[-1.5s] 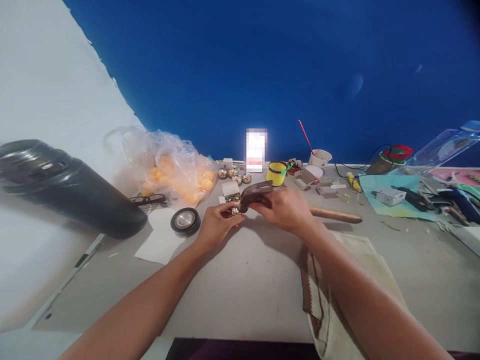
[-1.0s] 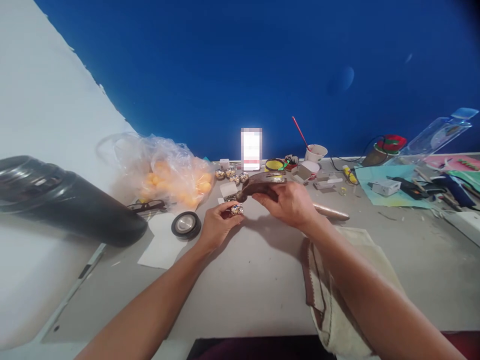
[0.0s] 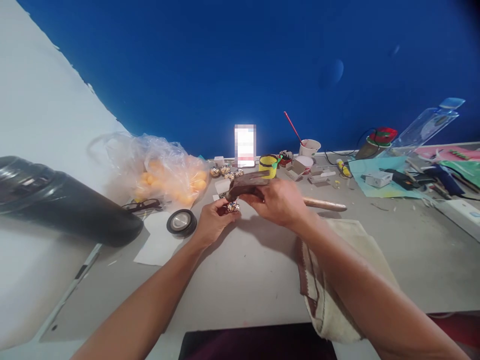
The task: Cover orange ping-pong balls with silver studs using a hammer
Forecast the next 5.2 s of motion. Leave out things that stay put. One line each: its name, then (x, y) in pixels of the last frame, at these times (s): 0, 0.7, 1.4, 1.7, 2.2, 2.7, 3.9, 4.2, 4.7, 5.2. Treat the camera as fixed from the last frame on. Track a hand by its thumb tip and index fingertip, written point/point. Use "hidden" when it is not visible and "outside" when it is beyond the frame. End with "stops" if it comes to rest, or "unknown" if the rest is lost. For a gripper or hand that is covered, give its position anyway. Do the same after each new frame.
claw hammer with wooden handle: (281, 196) (308, 195) (304, 207) stops
orange ping-pong ball partly covered in silver studs: (233, 208) (224, 204) (217, 217) (219, 208) (216, 218) (218, 221) (223, 214) (229, 210) (234, 210) (229, 208)
silver stud: hidden hidden hidden hidden hidden hidden hidden (217, 177) (243, 186) (239, 194)
left hand: (244, 214)/(239, 205) (222, 196)/(230, 194) (220, 194)/(224, 209) (215, 183)/(223, 203) (217, 190)/(218, 213) (217, 194)/(222, 218) (223, 212)/(228, 205) (228, 205)/(235, 202) (232, 209)/(235, 202) (229, 208)/(232, 199)
right hand: (244, 195)/(254, 196) (265, 204)/(266, 199) (258, 193)/(261, 197) (257, 195)/(260, 198) (257, 195)/(260, 199) (252, 185)/(251, 188) (231, 190)/(230, 193) (216, 179)/(223, 182) (243, 187)/(246, 190) (240, 192)/(243, 192)

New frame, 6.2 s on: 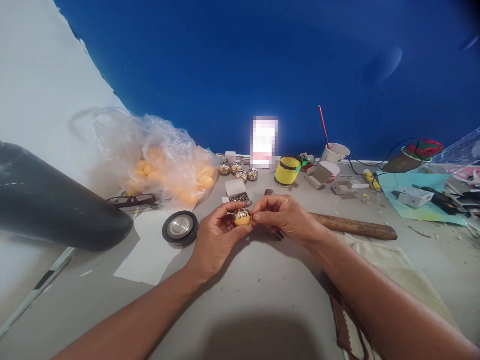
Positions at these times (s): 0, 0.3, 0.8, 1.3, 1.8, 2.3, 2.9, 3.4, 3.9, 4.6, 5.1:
claw hammer with wooden handle: (329, 222) (329, 222) (329, 222) (329, 222) (329, 222) (329, 222) (329, 224) (310, 200) (318, 217) (315, 205) (320, 217)
left hand: (255, 227)/(246, 207) (256, 227)/(246, 209) (255, 229)/(245, 211) (252, 229)/(242, 213) (243, 224)/(239, 218) (252, 228)/(239, 215) (251, 224)/(242, 211) (249, 227)/(243, 210) (252, 229)/(246, 212) (253, 230)/(247, 212) (253, 233)/(246, 216)
right hand: (251, 219)/(253, 216) (250, 220)/(253, 218) (249, 221)/(253, 221) (247, 225)/(252, 224) (243, 223)/(248, 223) (244, 222)/(254, 220) (282, 222)/(281, 210) (270, 205)/(265, 198) (264, 211)/(261, 202) (266, 207)/(262, 197) (266, 209)/(265, 204)

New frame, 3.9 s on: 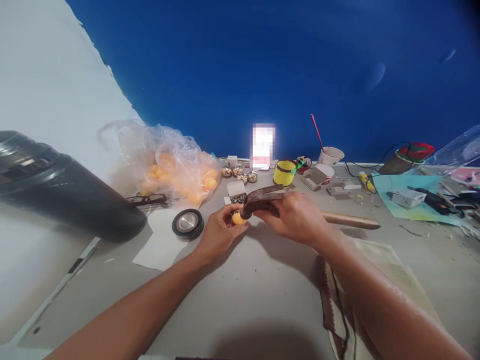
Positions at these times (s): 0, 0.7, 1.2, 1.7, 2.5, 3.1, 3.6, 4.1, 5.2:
claw hammer with wooden handle: (306, 213) (303, 202) (308, 213) (327, 218) (321, 225) stops
orange ping-pong ball partly covered in silver studs: (239, 217) (240, 216) (240, 217) (235, 214) (228, 211) (229, 211) (228, 210) (224, 211) (223, 215)
left hand: (250, 224)/(245, 209) (251, 225)/(246, 210) (251, 227)/(245, 213) (247, 220)/(238, 208) (239, 214)/(229, 203) (239, 214)/(230, 205) (239, 215)/(231, 205) (234, 210)/(229, 207) (230, 206)/(226, 208)
right hand: (260, 208)/(258, 200) (262, 204)/(259, 196) (262, 206)/(262, 202) (278, 211)/(280, 207) (240, 196)/(238, 196) (237, 198)/(236, 196) (237, 198)/(237, 196) (240, 194)/(242, 199) (232, 204)/(227, 206)

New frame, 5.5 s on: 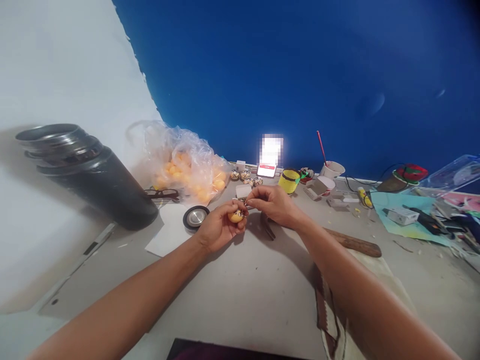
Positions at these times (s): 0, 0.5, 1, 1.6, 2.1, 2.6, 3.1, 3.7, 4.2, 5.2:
silver stud: (246, 202) hidden hidden hidden (251, 202) (256, 199) (254, 202) (250, 213) stops
left hand: (241, 209)/(241, 210) (241, 208)/(240, 209) (251, 220)/(247, 227) (251, 223)/(250, 230) (249, 224)/(248, 214) (252, 220)/(249, 209) (252, 221)/(248, 209) (251, 218)/(249, 209) stops
right hand: (249, 203)/(249, 206) (261, 202)/(259, 204) (256, 206)/(260, 207) (259, 207)/(260, 208) (253, 204)/(253, 203) (258, 195)/(258, 203) (255, 202)/(253, 207) (250, 215)/(252, 215) (249, 217)/(250, 215) (248, 218)/(250, 217)

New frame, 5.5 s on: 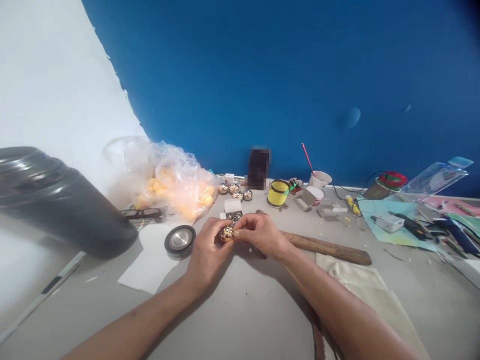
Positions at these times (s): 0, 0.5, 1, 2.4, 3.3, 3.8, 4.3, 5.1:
claw hammer with wooden handle: (309, 244) (309, 244) (311, 243) hidden (296, 230) (306, 241) (313, 248) (313, 244)
left hand: (234, 236)/(233, 228) (240, 238)/(236, 230) (237, 231)/(238, 227) (242, 242)/(239, 233) (241, 245)/(239, 233) (236, 243)/(236, 229) (235, 235)/(234, 232) (235, 232)/(233, 233)
right hand: (234, 236)/(236, 235) (232, 238)/(239, 233) (266, 246)/(266, 229) unknown

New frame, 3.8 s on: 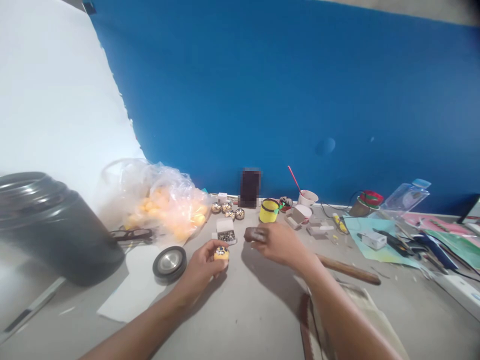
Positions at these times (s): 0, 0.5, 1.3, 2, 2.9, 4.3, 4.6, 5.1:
claw hammer with wooden handle: (294, 259) (302, 267) (303, 263) (303, 263) (303, 263) (299, 249) (300, 252) (302, 261)
orange ping-pong ball partly covered in silver studs: (221, 255) (221, 258) (220, 256) (220, 256) (209, 251) (225, 281) hidden hidden
left hand: (227, 264)/(228, 249) (227, 255)/(226, 252) (227, 252)/(225, 253) (228, 252)/(225, 252) (225, 246)/(219, 248) (244, 282)/(242, 294) (285, 303)/(290, 308) (307, 294)/(312, 296)

